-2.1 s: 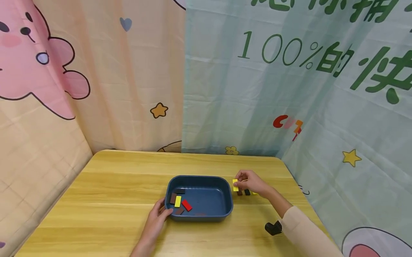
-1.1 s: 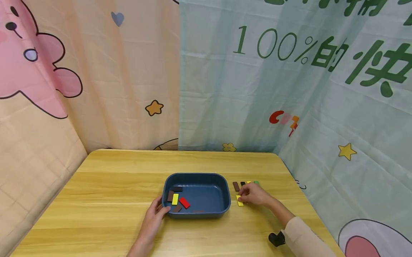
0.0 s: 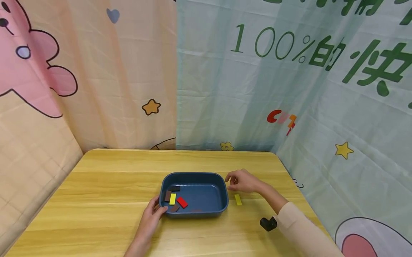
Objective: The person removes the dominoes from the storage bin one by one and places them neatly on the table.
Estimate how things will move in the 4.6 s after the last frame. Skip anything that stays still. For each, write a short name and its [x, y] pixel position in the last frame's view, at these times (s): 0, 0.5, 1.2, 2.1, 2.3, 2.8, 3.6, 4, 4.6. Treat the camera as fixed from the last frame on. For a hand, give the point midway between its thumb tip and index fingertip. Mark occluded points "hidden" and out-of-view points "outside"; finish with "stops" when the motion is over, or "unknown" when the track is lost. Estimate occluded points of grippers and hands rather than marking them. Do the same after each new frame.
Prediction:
red domino: [182, 203] [182, 203] [182, 203] [182, 203] [182, 203] [181, 200] [193, 182] [207, 176] [215, 177]
right hand: [226, 187] [216, 186] [199, 188] [180, 202] [180, 205] [178, 200] [188, 182] [203, 174] [212, 173]

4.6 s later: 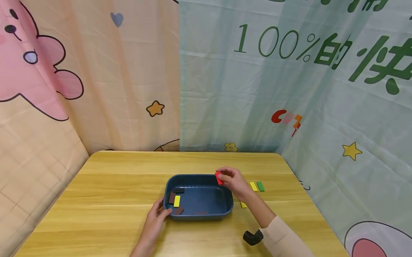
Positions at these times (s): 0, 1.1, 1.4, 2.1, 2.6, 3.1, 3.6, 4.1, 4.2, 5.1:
red domino: [220, 178] [253, 196] [254, 202] [250, 202] [251, 202] [251, 202] [251, 202] [251, 202] [251, 202] hidden
right hand: [216, 174] [251, 193] [252, 198] [249, 199] [249, 194] [241, 191] [233, 183] [221, 180] [217, 179] [182, 181]

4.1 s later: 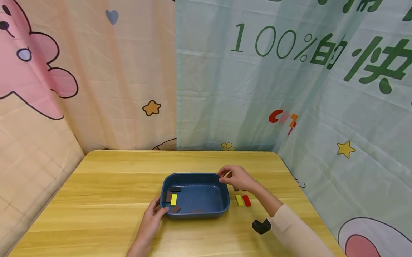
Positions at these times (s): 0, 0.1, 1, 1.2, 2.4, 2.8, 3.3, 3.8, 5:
brown domino: [176, 209] [176, 209] [176, 209] [176, 209] [176, 209] [175, 202] [179, 191] [193, 182] [219, 179]
right hand: [217, 179] [214, 178] [178, 180] [173, 187] [173, 213] [175, 208] [178, 196] [190, 185] [215, 177]

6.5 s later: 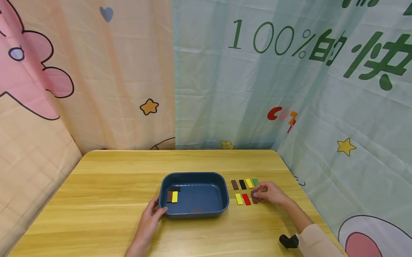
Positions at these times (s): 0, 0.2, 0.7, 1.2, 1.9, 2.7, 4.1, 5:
brown domino: [196, 211] [196, 211] [196, 211] [196, 211] [196, 211] [196, 211] hidden [191, 202]
right hand: [253, 195] [252, 196] [253, 197] [251, 187] [237, 184] [195, 196] [185, 213] [189, 207]

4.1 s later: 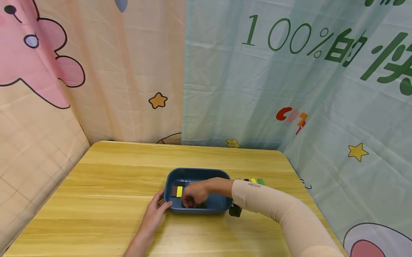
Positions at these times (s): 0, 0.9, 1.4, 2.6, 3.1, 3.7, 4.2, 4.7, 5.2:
brown domino: hidden [196, 198] [209, 188] [256, 189] [267, 196] [268, 201] stops
right hand: [189, 208] [193, 203] [204, 193] [251, 184] [262, 192] [263, 198] [260, 191] [247, 183] [229, 181]

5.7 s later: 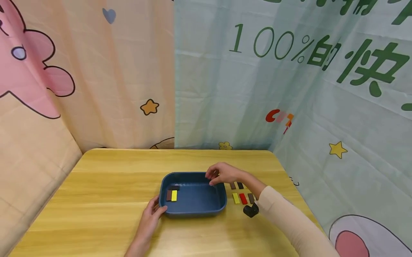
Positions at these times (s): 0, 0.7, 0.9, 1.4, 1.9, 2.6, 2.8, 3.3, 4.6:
yellow domino: [174, 196] [174, 196] [174, 196] [174, 196] [174, 195] [175, 197] [177, 196] [183, 193] [219, 183]
right hand: [207, 183] [192, 187] [186, 189] [173, 193] [172, 197] [174, 199] [176, 198] [182, 195] [216, 181]

